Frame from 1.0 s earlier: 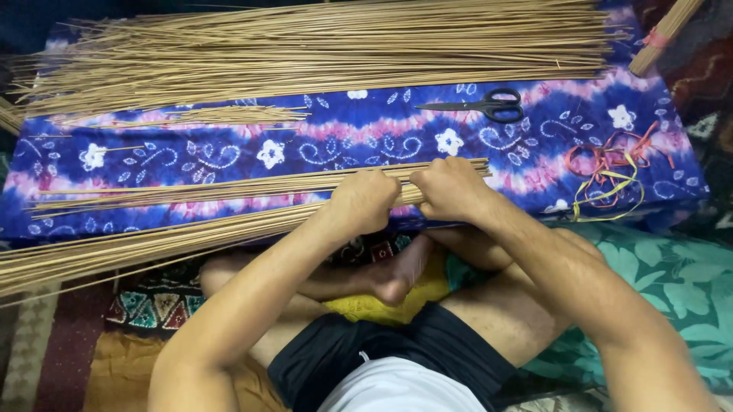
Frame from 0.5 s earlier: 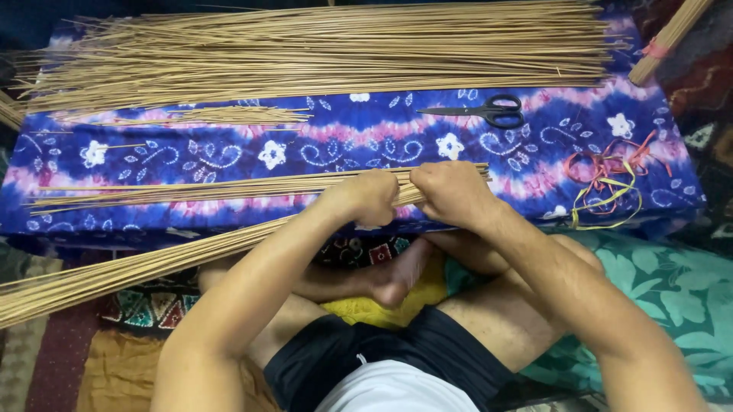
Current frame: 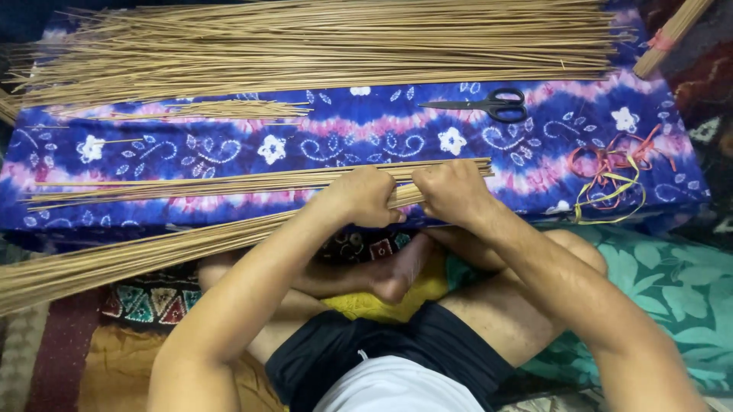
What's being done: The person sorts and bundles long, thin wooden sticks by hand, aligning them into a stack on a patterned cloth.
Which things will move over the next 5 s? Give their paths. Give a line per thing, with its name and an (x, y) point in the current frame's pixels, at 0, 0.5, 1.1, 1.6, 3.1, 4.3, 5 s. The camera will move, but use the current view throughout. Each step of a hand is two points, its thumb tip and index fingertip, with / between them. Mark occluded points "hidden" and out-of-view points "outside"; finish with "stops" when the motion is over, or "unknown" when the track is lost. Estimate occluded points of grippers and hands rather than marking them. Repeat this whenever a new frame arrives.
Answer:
thick bundle of thin wooden sticks: (212, 238) (216, 256) (204, 248) (213, 235) (218, 244) (287, 282) (307, 285)
left hand: (393, 217)/(379, 206) (382, 219)/(374, 214) (375, 218)/(376, 213) (371, 214)/(376, 209) (380, 212)/(385, 204) (383, 228)/(376, 229) (414, 220)/(387, 223)
right hand: (427, 194)/(428, 186) (479, 136)/(443, 133) (455, 149)/(425, 150) (468, 183)/(460, 162) (438, 212)/(444, 222) (430, 190)/(453, 157) (423, 204)/(443, 173)

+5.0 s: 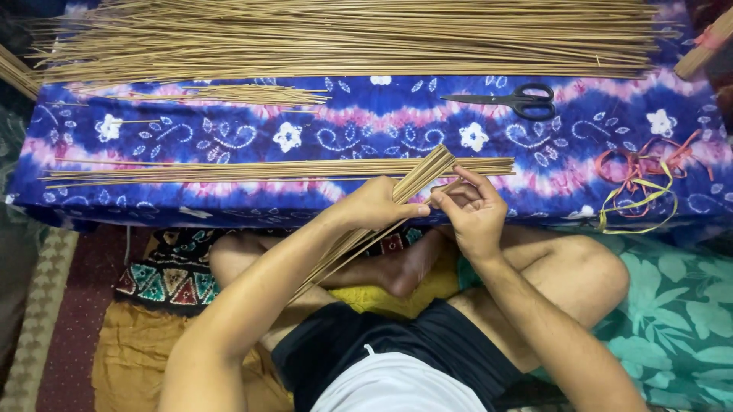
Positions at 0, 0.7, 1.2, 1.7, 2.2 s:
thick bundle of thin wooden sticks: (315, 272) (321, 274) (325, 270) (229, 259) (230, 241)
left hand: (426, 212)/(398, 213) (426, 237)/(407, 221) (425, 231)/(413, 221) (408, 240)/(404, 225) (405, 238)/(402, 225)
right hand: (436, 195)/(458, 164) (439, 192)/(468, 159) (452, 186)/(466, 159) (538, 140)/(462, 125) (478, 159)/(427, 148)

